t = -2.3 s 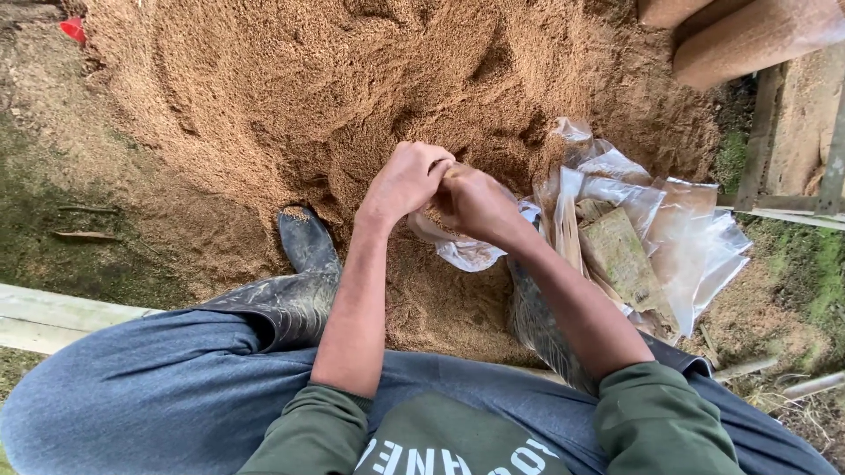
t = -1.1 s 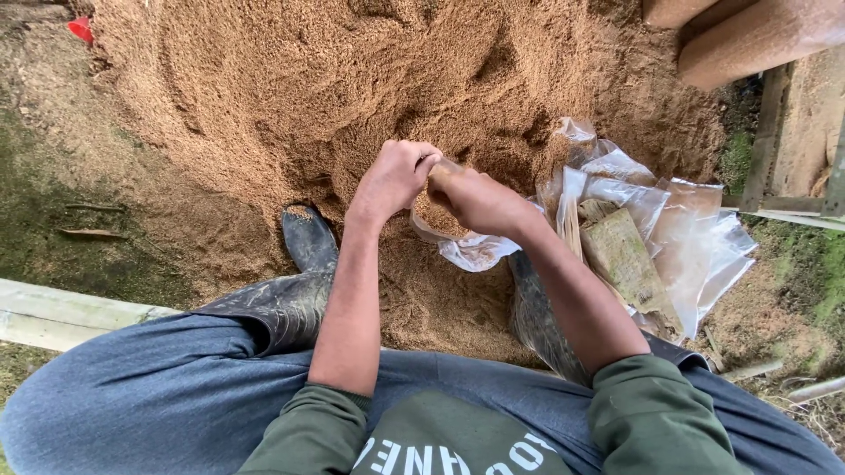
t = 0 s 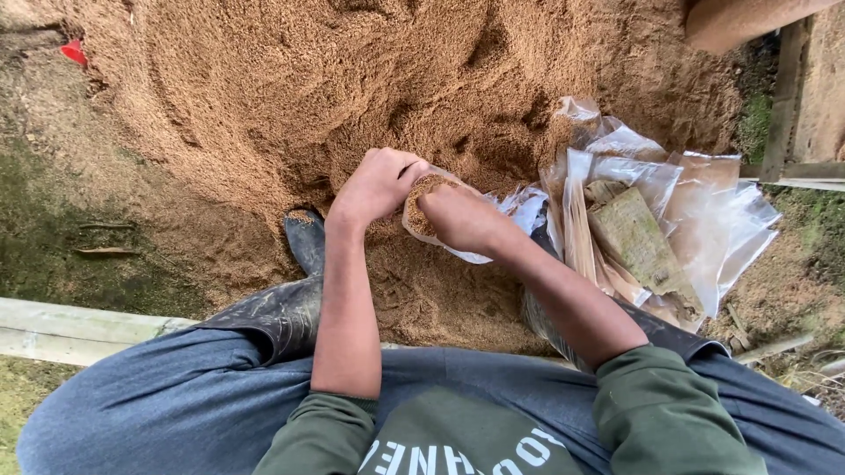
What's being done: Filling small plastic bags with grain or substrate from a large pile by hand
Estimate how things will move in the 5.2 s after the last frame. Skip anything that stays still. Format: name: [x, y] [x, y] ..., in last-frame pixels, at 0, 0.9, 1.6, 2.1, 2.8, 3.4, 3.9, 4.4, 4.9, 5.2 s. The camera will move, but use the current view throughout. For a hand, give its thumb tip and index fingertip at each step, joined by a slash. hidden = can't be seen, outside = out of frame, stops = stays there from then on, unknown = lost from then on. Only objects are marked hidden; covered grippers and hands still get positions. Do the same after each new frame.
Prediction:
left hand: [425, 166]/[422, 192] [422, 157]/[424, 174] [419, 159]/[425, 169] [418, 164]/[421, 177] [413, 158]/[418, 165] [420, 154]/[414, 173] [423, 164]/[428, 175] [431, 168]/[441, 167] [426, 166]/[435, 167] [422, 168]/[432, 169]
right hand: [441, 211]/[435, 213] [433, 194]/[440, 187] [433, 184]/[417, 179] [433, 114]/[439, 80] [340, 85]/[315, 71] [388, 87]/[383, 64] [426, 184]/[424, 160] [438, 227]/[432, 210] [443, 219]/[413, 197] [438, 205]/[418, 192]

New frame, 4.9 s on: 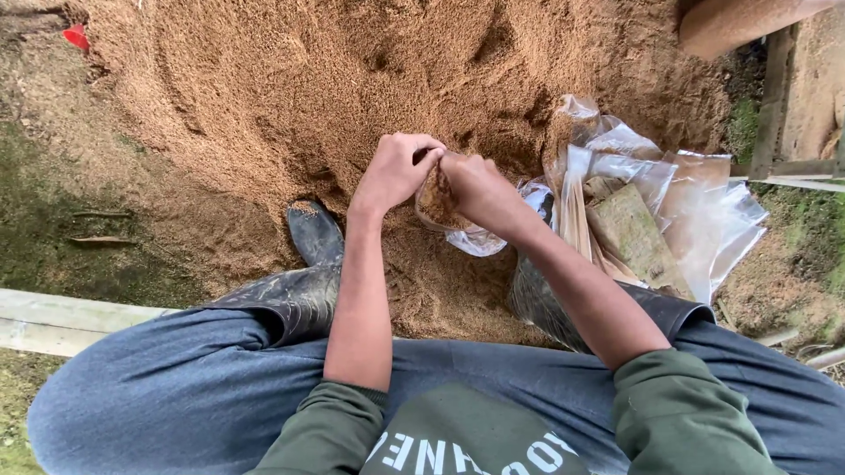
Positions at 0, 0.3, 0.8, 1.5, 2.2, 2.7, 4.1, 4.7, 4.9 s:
clear plastic bag partly filled with grain: [441, 201] [441, 200] [441, 200] [441, 203] [442, 203] [453, 198] [455, 199] [434, 186] [425, 185]
left hand: [439, 151]/[447, 152] [435, 153]/[444, 154] [438, 152]/[445, 156] [435, 155]/[442, 161] [440, 153]/[448, 156] [443, 147]/[450, 149] [264, 142]/[227, 158] [230, 54]/[221, 34] [282, 38]/[251, 22]
right hand: [453, 204]/[425, 182] [449, 189]/[430, 177] [446, 186]/[435, 178] [452, 182]/[430, 183] [435, 185]/[443, 185] [455, 186]/[445, 178] [457, 150]/[466, 152] [424, 146]/[434, 144] [416, 146]/[427, 142]

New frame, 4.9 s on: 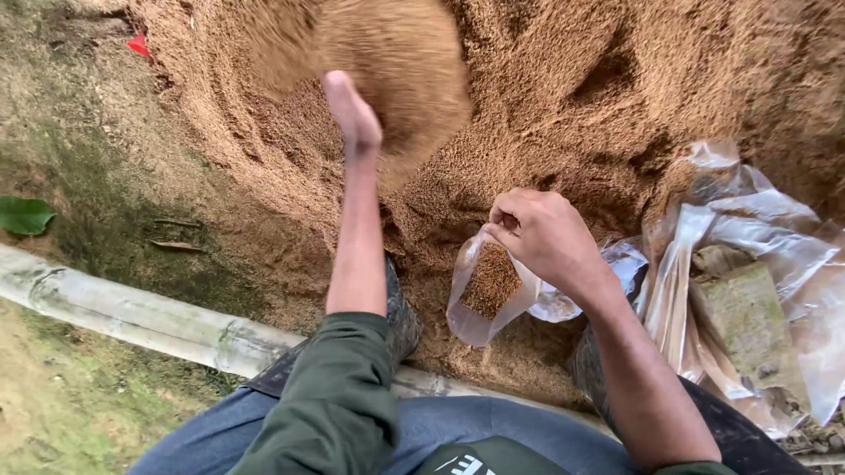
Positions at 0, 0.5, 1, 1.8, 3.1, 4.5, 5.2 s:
clear plastic bag partly filled with grain: [488, 284] [460, 283] [463, 288] [462, 279] [470, 273] [500, 281] [504, 296]
left hand: [340, 74]/[308, 45] [334, 89]/[306, 56] [346, 82]/[327, 66] unknown
right hand: [484, 232]/[498, 229] [459, 238]/[470, 233] [465, 241]/[473, 242] [455, 238]/[469, 236] [435, 202]/[442, 166] [503, 288]/[482, 251] [525, 293]/[491, 267]

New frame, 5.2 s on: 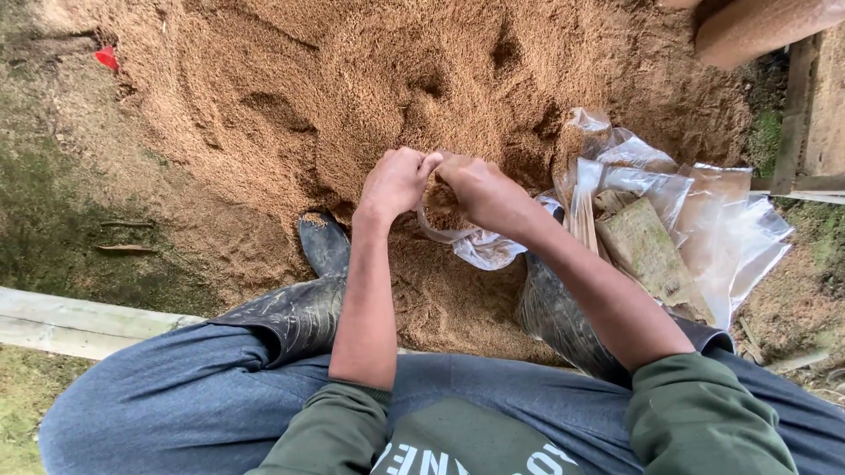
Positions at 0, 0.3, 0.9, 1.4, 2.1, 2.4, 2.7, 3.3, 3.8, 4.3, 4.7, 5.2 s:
clear plastic bag partly filled with grain: [445, 211] [446, 214] [445, 213] [451, 193] [450, 191] [454, 197] [451, 201] [445, 216] [449, 214] stops
left hand: [434, 160]/[432, 184] [433, 165]/[432, 188] [436, 162]/[434, 193] [428, 149]/[427, 172] [440, 142]/[433, 155] [449, 149]/[447, 162] [448, 161]/[450, 160] [458, 165]/[464, 162] stops
right hand: [460, 199]/[431, 182] [456, 195]/[434, 190] [440, 190]/[427, 178] [443, 86]/[446, 76] [454, 111]/[448, 94] [457, 111]/[452, 86] [453, 147]/[456, 117] [463, 212]/[435, 195] [458, 207]/[445, 194] [458, 206]/[444, 200] [444, 203]/[436, 200] [442, 187]/[443, 200]

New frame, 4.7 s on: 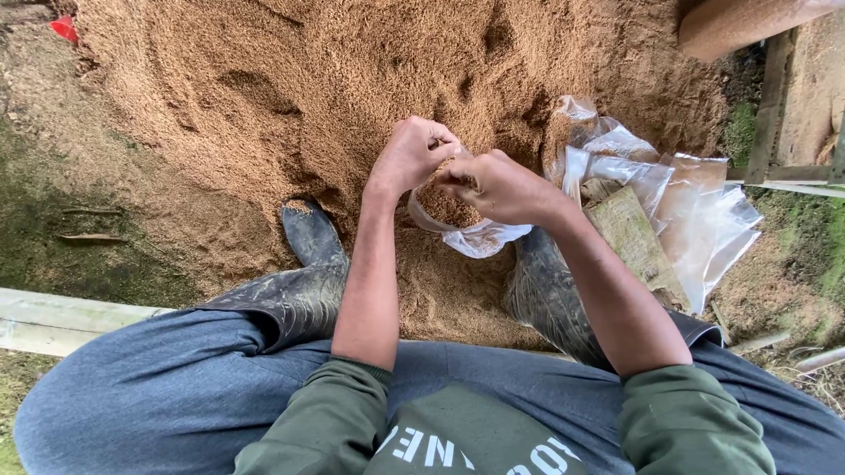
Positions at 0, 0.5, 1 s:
right hand: [444, 190]/[434, 187] [442, 173]/[442, 186] [443, 141]/[455, 193]

